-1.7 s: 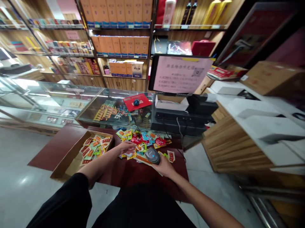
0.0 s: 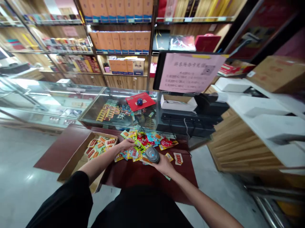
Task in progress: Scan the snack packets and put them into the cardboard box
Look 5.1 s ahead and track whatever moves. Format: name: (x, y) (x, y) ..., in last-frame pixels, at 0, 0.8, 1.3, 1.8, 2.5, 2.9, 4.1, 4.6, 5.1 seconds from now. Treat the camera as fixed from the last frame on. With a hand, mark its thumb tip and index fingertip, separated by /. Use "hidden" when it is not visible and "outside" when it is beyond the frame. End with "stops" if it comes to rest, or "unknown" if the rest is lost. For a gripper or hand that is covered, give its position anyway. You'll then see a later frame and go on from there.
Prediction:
gray handheld barcode scanner: (152, 155) (120, 154) (124, 154) (156, 160) (195, 175) (196, 174) (135, 152) (122, 153) hidden
lime green snack packet: (139, 148) (111, 146) (106, 147) hidden hidden hidden hidden hidden hidden
white and yellow packet of red sausages: (178, 158) (178, 158) (178, 158) (178, 158) (178, 158) (179, 161) (121, 137) (105, 142) hidden
left hand: (139, 146)/(136, 144) (109, 150)/(110, 147) (104, 146)/(103, 145) (137, 149)/(134, 148) (177, 159)/(176, 153) (177, 160)/(182, 154) (128, 141)/(127, 138) (107, 140)/(107, 139) (119, 145)/(118, 145)
right hand: (152, 163)/(151, 157) (121, 161)/(120, 154) (126, 161)/(125, 155) (158, 168)/(156, 160) (195, 181)/(194, 177) (195, 180)/(194, 176) (135, 159)/(135, 153) (122, 160)/(121, 155) unknown

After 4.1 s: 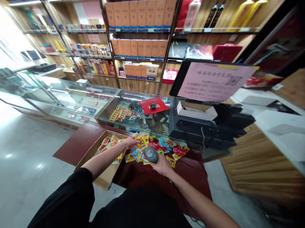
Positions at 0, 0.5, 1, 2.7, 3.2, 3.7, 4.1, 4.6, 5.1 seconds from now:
gray handheld barcode scanner: (151, 155) (137, 154) hidden (169, 164) (144, 156) (138, 158) (143, 161) (167, 171) (192, 179)
white and yellow packet of red sausages: (137, 138) (122, 141) hidden hidden hidden hidden hidden hidden hidden
lime green snack packet with black lettering: hidden hidden hidden (157, 154) (137, 146) (135, 148) (133, 149) hidden hidden
left hand: (144, 143)/(142, 140) (123, 139)/(123, 139) (134, 146)/(133, 146) (157, 157)/(155, 156) (137, 148)/(137, 148) unknown
right hand: (151, 162)/(150, 156) (137, 161)/(136, 156) unknown

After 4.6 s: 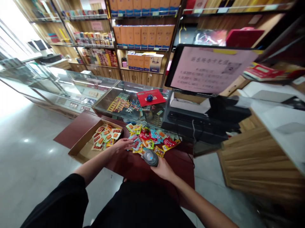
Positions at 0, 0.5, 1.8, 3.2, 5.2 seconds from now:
gray handheld barcode scanner: (150, 158) (174, 167) (128, 140) (125, 142) (149, 146)
pale green packet with orange snack: hidden (160, 153) (119, 134) hidden hidden
small yellow snack packet: (159, 152) hidden hidden (114, 136) hidden
left hand: (133, 142)/(132, 142) (157, 154)/(160, 148) (120, 133)/(119, 133) (116, 133)/(115, 134) (136, 141)/(136, 136)
right hand: (152, 165)/(149, 158) (174, 175)/(172, 167) (126, 146)/(126, 141) (122, 149)/(124, 144) (147, 152)/(149, 149)

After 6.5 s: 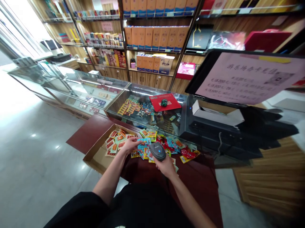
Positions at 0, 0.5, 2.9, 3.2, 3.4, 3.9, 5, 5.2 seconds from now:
gray handheld barcode scanner: (158, 151) (145, 149) (161, 175) (160, 176) (160, 176) (162, 177) (141, 147) (141, 147)
small bright blue snack packet: (144, 142) hidden (118, 131) stops
light blue packet of mini sausages: hidden hidden (151, 153) (151, 153) (151, 153) (153, 152) (139, 137) (139, 137)
left hand: (144, 142)/(141, 141) (117, 134)/(117, 135) unknown
right hand: (153, 157)/(153, 154) (140, 154)/(142, 154) (158, 178)/(155, 179) (157, 178)/(155, 178) (157, 179)/(155, 179) (158, 180)/(156, 179) (135, 150)/(138, 148) (135, 151)/(138, 148)

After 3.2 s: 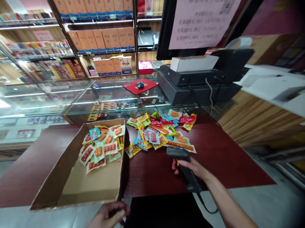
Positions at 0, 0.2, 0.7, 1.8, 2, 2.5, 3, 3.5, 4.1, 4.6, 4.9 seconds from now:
gray handheld barcode scanner: (179, 156) (180, 156) (183, 155) (137, 126) (138, 127) (136, 127) (154, 125) (163, 131) (155, 140) (151, 139) (146, 142)
light blue packet of mini sausages: (152, 137) (152, 137) (154, 132) (129, 117) (131, 118) (86, 122) (81, 149) stops
long yellow sausage packet: (160, 129) (160, 129) (160, 129) hidden hidden hidden hidden (146, 128) (128, 128) (128, 120) (128, 121)
left hand: (125, 208)/(127, 213) (131, 188)/(135, 197) (154, 140)/(158, 136) (129, 122)/(130, 118) (129, 123)/(130, 119) (94, 123)/(91, 119) (136, 130)/(139, 127) (141, 132)/(143, 133) (124, 135)/(124, 135) (127, 122)/(133, 126) (129, 127)/(131, 121)
right hand: (178, 161)/(175, 164) (179, 162)/(175, 165) (183, 161)/(178, 163) (131, 136)/(133, 132) (132, 136)/(134, 132) (131, 138)/(136, 140) (146, 134)/(151, 138) (157, 140)/(162, 143) (149, 150)/(153, 153) (145, 149)/(150, 152) (141, 154)/(145, 154)

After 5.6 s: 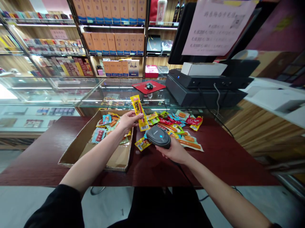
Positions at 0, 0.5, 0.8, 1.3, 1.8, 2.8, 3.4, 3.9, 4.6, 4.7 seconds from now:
gray handheld barcode scanner: (158, 137) (160, 136) (164, 133) (178, 136) (183, 138) (180, 137) (173, 136) (187, 139) (198, 142) (196, 143)
long yellow sausage packet: (140, 113) (133, 111) (100, 115) (110, 140) stops
blue snack packet: hidden hidden hidden (158, 134) (160, 129) (160, 126) hidden hidden (120, 144) (120, 144)
left hand: (144, 114)/(141, 114) (137, 112)/(133, 112) (106, 108)/(102, 108) (157, 132)/(156, 128) (159, 133)/(158, 132) (159, 130)/(161, 127) (117, 124)/(116, 120) (156, 133)/(153, 129) (169, 141)/(175, 134) (168, 140)/(171, 134)
right hand: (155, 147)/(154, 141) (156, 147)/(158, 146) (159, 143)/(164, 146) (172, 145)/(177, 148) (178, 147)/(182, 151) (174, 145)/(177, 149) (167, 147)/(171, 148) (180, 148)/(185, 151) (191, 150)/(194, 154) (190, 150)/(193, 153)

